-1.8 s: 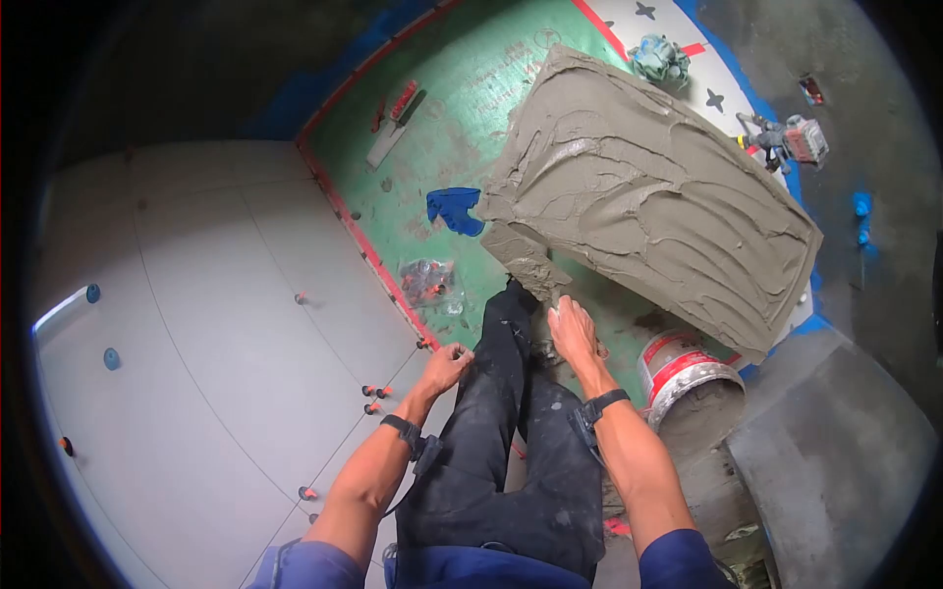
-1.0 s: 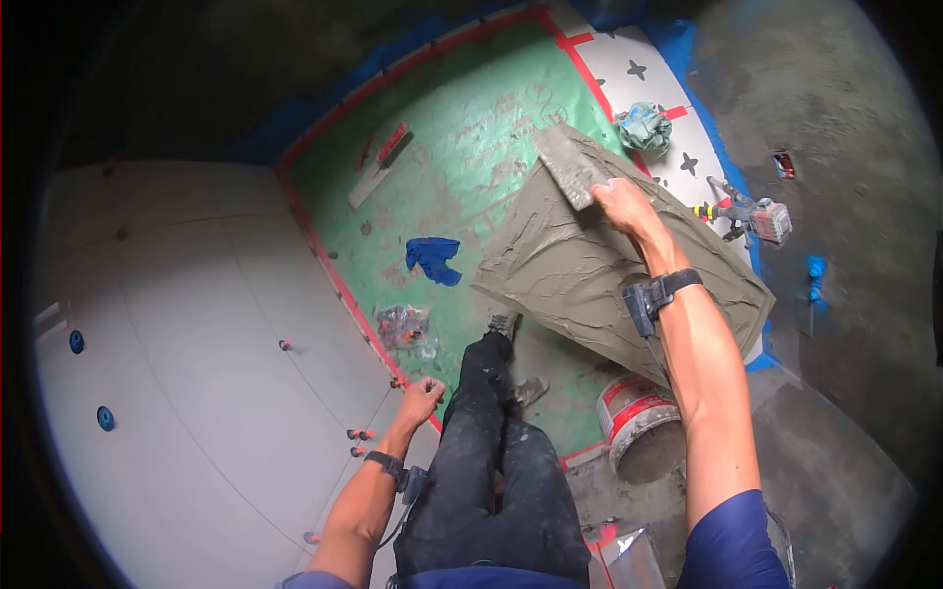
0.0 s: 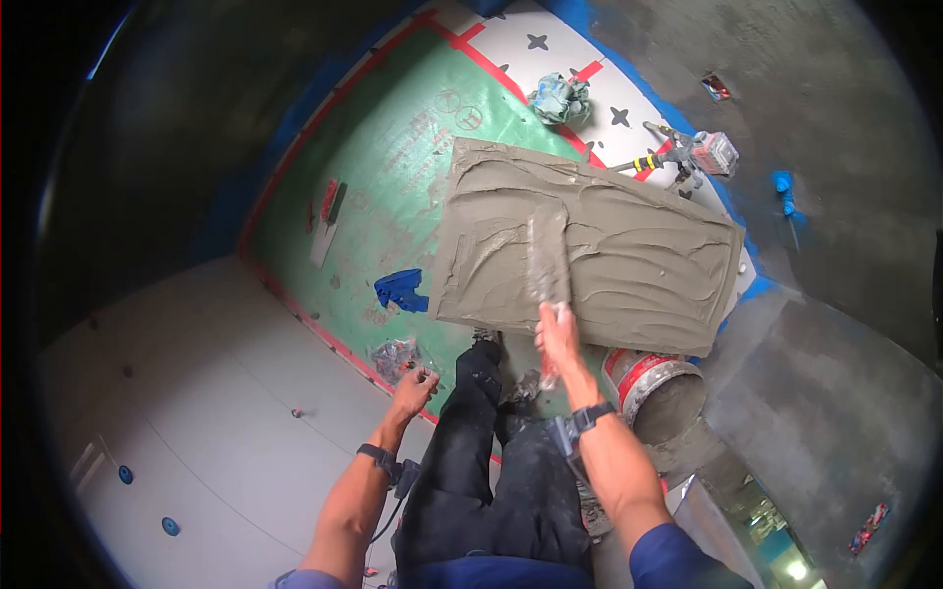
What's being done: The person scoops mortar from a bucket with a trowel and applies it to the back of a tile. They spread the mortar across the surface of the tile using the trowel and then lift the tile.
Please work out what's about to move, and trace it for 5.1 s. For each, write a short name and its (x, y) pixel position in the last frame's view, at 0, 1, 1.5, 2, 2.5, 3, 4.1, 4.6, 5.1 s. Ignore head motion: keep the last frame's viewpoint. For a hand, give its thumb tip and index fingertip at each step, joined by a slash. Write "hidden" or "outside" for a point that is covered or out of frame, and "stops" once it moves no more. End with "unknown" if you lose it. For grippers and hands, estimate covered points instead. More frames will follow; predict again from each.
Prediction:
mortar-covered trowel with red handle: (550, 280) (527, 328) (654, 443) (667, 420) (537, 260) (644, 401) (739, 364) (763, 240) (746, 295)
left hand: (437, 376)/(435, 382) (436, 387)/(433, 395) (475, 383)/(469, 383) (484, 400)/(474, 399) (443, 386)/(439, 391) (427, 353)/(425, 357) (498, 364)/(490, 365) (504, 391)/(498, 392) (544, 379)/(534, 382)
right hand: (541, 304)/(547, 312) (544, 365)/(557, 356) (638, 476)/(646, 471) (639, 445)/(641, 446) (533, 293)/(547, 290) (634, 419)/(629, 423) (738, 393)/(733, 394) (767, 255)/(762, 263) (755, 293)/(746, 300)

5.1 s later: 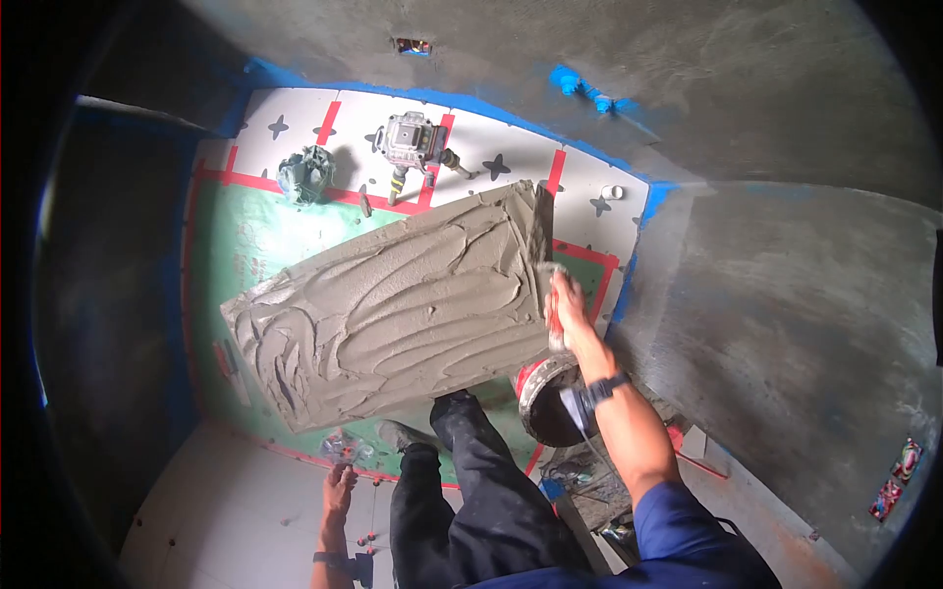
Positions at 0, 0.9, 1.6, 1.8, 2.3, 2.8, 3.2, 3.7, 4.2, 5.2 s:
mortar-covered trowel with red handle: (548, 277) (572, 256) (572, 199) (561, 268) (597, 376) (580, 402) (540, 416) (544, 411) (386, 474) (489, 440)
left hand: (349, 467)/(352, 468) (372, 467)/(374, 466) (367, 462)/(370, 460) (373, 465)/(375, 464) (370, 457)/(372, 455) (352, 484)/(354, 482) (335, 496)/(337, 494) (345, 490)/(348, 487) stops
right hand: (559, 268)/(554, 280) (581, 276)/(586, 279) (576, 219)/(586, 223) (572, 256)/(568, 273) (602, 382)/(599, 393) (584, 406)/(580, 415) (550, 431)/(537, 437) (549, 433)/(545, 440) (403, 494)/(408, 496) (489, 475)/(502, 468)

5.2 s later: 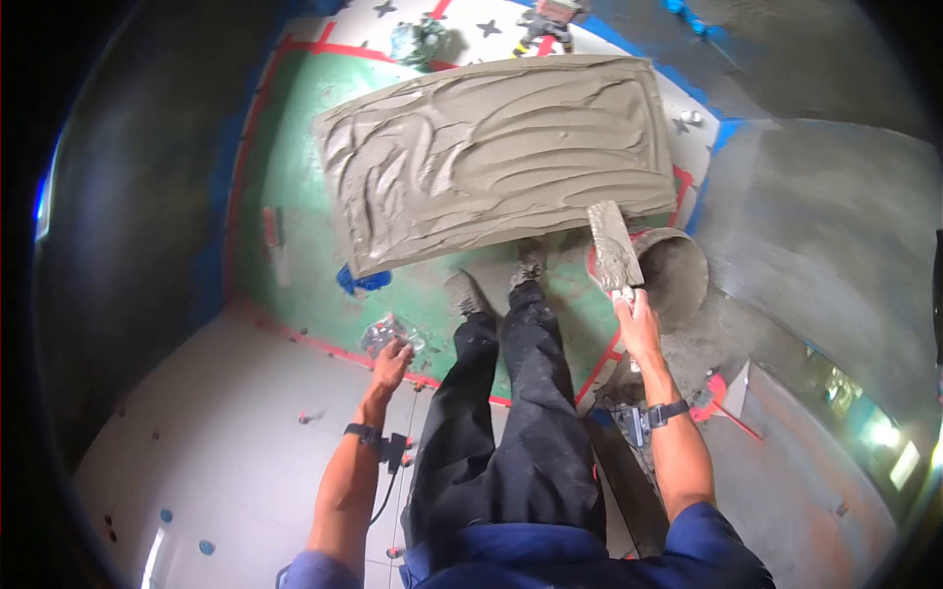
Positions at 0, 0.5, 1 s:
mortar-covered trowel with red handle: (619, 262) (642, 332) (639, 331)
left hand: (409, 345)/(411, 348) (354, 298)/(347, 309) (334, 251)/(349, 262)
right hand: (618, 302)/(628, 300) (656, 373)/(662, 359) (681, 184)/(682, 192)

